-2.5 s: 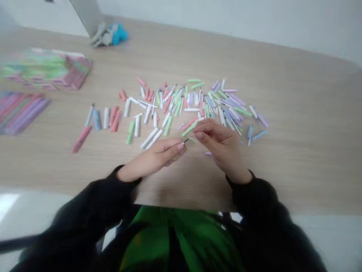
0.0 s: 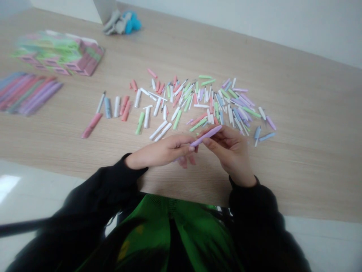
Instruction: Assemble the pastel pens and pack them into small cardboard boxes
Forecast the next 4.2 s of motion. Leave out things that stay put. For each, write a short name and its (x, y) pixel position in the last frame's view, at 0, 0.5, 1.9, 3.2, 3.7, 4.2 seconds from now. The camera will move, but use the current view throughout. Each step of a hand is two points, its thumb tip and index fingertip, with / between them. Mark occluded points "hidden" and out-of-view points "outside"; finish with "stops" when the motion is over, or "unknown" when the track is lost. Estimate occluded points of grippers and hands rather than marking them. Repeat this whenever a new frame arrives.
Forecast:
purple pen: (206, 136) (207, 138) (205, 139) (197, 130) outside (59, 106)
left hand: (197, 149)/(198, 155) (197, 148)/(198, 154) (197, 150)/(197, 150) (190, 138)/(187, 146) (15, 100)/(20, 104) (52, 110)/(56, 111)
right hand: (202, 140)/(202, 136) (201, 142)/(201, 138) (200, 142)/(202, 137) (189, 148)/(203, 152) (208, 156)/(208, 162) (159, 99)/(172, 107)

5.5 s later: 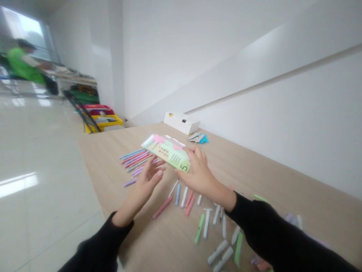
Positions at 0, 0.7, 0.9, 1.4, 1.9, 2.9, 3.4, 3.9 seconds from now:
small pastel cardboard box: (166, 153) outside outside outside outside outside outside hidden
left hand: (164, 169)/(163, 157) outside outside outside outside outside outside/(151, 265) unknown
right hand: (176, 170)/(179, 151) outside outside outside outside outside (164, 223)/(161, 217) (149, 176)/(145, 176)

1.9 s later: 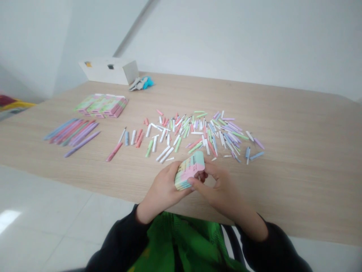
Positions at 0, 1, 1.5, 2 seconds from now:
small pastel cardboard box: (189, 171) (155, 180) (85, 190) hidden
left hand: (194, 184)/(186, 168) (156, 189)/(168, 175) (72, 190)/(106, 180) unknown
right hand: (190, 178)/(196, 182) (159, 177)/(151, 170) (92, 154)/(93, 154) (93, 139)/(89, 141)

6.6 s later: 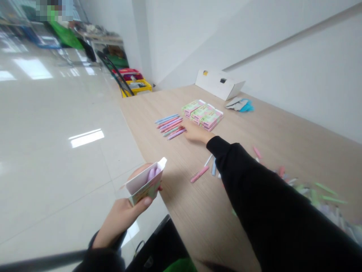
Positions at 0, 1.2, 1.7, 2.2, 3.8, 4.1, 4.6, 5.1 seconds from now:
small pastel cardboard box: (145, 184) (167, 187) (177, 199) (178, 207) (168, 206) (170, 200) (160, 197) (149, 198)
purple pen: (177, 134) (177, 134) (177, 134) hidden hidden (181, 236) (161, 200) hidden
pink pen: (176, 131) (197, 129) (222, 216) (211, 232) hidden hidden hidden hidden
left hand: (150, 194)/(152, 169) (179, 201)/(175, 171) (185, 214)/(185, 179) (194, 225)/(191, 189) (183, 220)/(182, 180) (183, 218)/(180, 177) (173, 208)/(172, 174) (167, 204)/(162, 176)
right hand: (186, 132)/(179, 131) (200, 132)/(202, 140) (222, 181)/(231, 181) (207, 215)/(214, 208) unknown

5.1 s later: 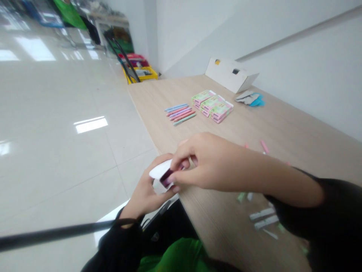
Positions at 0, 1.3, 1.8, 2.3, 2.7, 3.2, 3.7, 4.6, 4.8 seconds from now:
small pastel cardboard box: (164, 177) (183, 177) (228, 207) (264, 237) (263, 229) (260, 217) outside outside outside
mint green pen: (185, 119) hidden (277, 195) (293, 197) (284, 221) hidden hidden hidden hidden
left hand: (180, 184)/(176, 159) (195, 193)/(194, 162) (255, 226)/(242, 177) (300, 234)/(280, 202) (294, 252)/(273, 207) (281, 249)/(265, 220) outside/(300, 254) outside outside

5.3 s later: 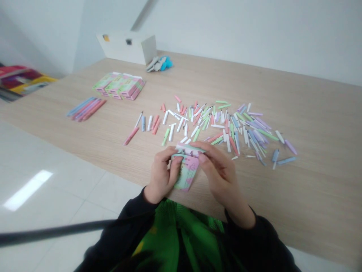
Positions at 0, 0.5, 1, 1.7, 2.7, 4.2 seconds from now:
small pastel cardboard box: (186, 168) (187, 165) (185, 162) (183, 163) (186, 165) (157, 74)
left hand: (180, 159)/(178, 151) (183, 159)/(178, 152) (198, 170)/(178, 149) (197, 171)/(176, 149) (197, 173)/(181, 161) (76, 123)/(81, 127)
right hand: (199, 155)/(188, 147) (195, 158)/(186, 152) (186, 156)/(180, 154) (187, 165)/(175, 159) (186, 174)/(193, 170) (155, 64)/(158, 68)

